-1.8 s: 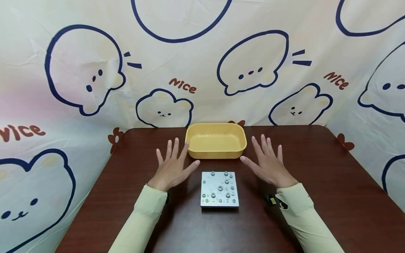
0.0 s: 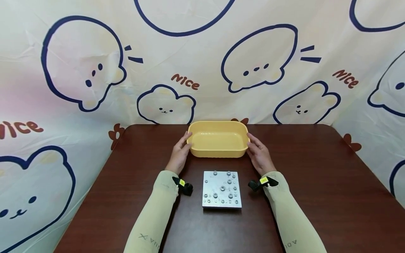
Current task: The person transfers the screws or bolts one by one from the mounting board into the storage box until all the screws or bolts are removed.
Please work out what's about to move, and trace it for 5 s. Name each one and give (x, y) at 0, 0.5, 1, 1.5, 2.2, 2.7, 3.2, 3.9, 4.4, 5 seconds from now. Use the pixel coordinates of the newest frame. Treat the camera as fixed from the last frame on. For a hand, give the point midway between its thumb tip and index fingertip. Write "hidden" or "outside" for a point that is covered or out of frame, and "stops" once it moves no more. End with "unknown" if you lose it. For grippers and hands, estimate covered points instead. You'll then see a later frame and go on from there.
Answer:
yellow plastic storage box: (218, 138) (217, 139) (218, 139) (218, 141) (217, 145) (217, 147) stops
left hand: (187, 137) (187, 139) (188, 139) (186, 141) (184, 145) (182, 146) (181, 146) (181, 147) stops
right hand: (244, 138) (244, 137) (244, 138) (244, 140) (245, 145) (246, 146) stops

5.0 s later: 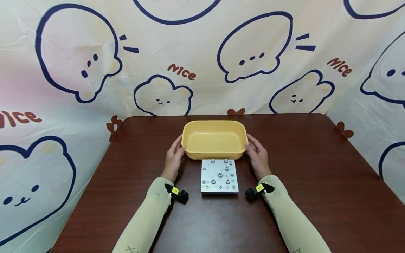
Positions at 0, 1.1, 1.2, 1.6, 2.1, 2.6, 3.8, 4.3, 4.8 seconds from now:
left hand: (179, 140) (174, 142) (178, 146) (196, 164) (202, 174) (202, 177) (183, 143) (183, 145) (181, 140)
right hand: (243, 139) (246, 138) (248, 137) (243, 138) (229, 154) (229, 157) (243, 146) stops

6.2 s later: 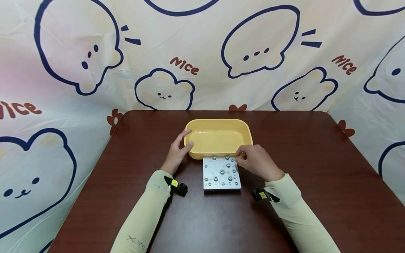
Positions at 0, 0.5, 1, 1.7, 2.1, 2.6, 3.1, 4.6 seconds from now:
small silver screw: (232, 160) (233, 160) (232, 160) (232, 159) (232, 157) (233, 147) (230, 133) (232, 136)
right hand: (233, 159) (228, 161) (228, 161) (228, 159) (230, 155) (233, 145) (231, 133) (226, 133)

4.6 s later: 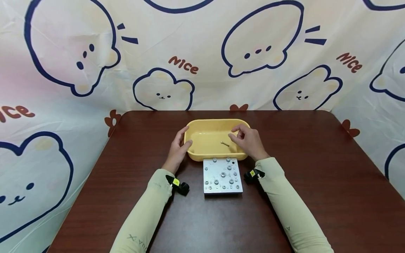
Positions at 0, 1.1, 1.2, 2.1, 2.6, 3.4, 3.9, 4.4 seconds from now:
right hand: (227, 134) (233, 145) (233, 152) (233, 174) stops

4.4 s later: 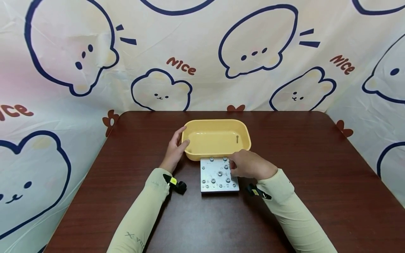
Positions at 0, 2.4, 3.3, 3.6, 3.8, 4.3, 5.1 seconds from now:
small silver screw: (232, 170) (223, 140) (223, 142) stops
right hand: (228, 173) (220, 136) (221, 140) (220, 140) (220, 139) (219, 138) (225, 139)

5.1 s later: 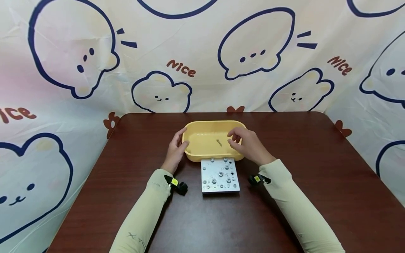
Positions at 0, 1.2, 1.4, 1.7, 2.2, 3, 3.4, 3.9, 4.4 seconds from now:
right hand: (225, 140) (232, 183) (232, 185) (232, 187) (232, 186) (232, 186) (232, 185) (232, 184) (228, 175)

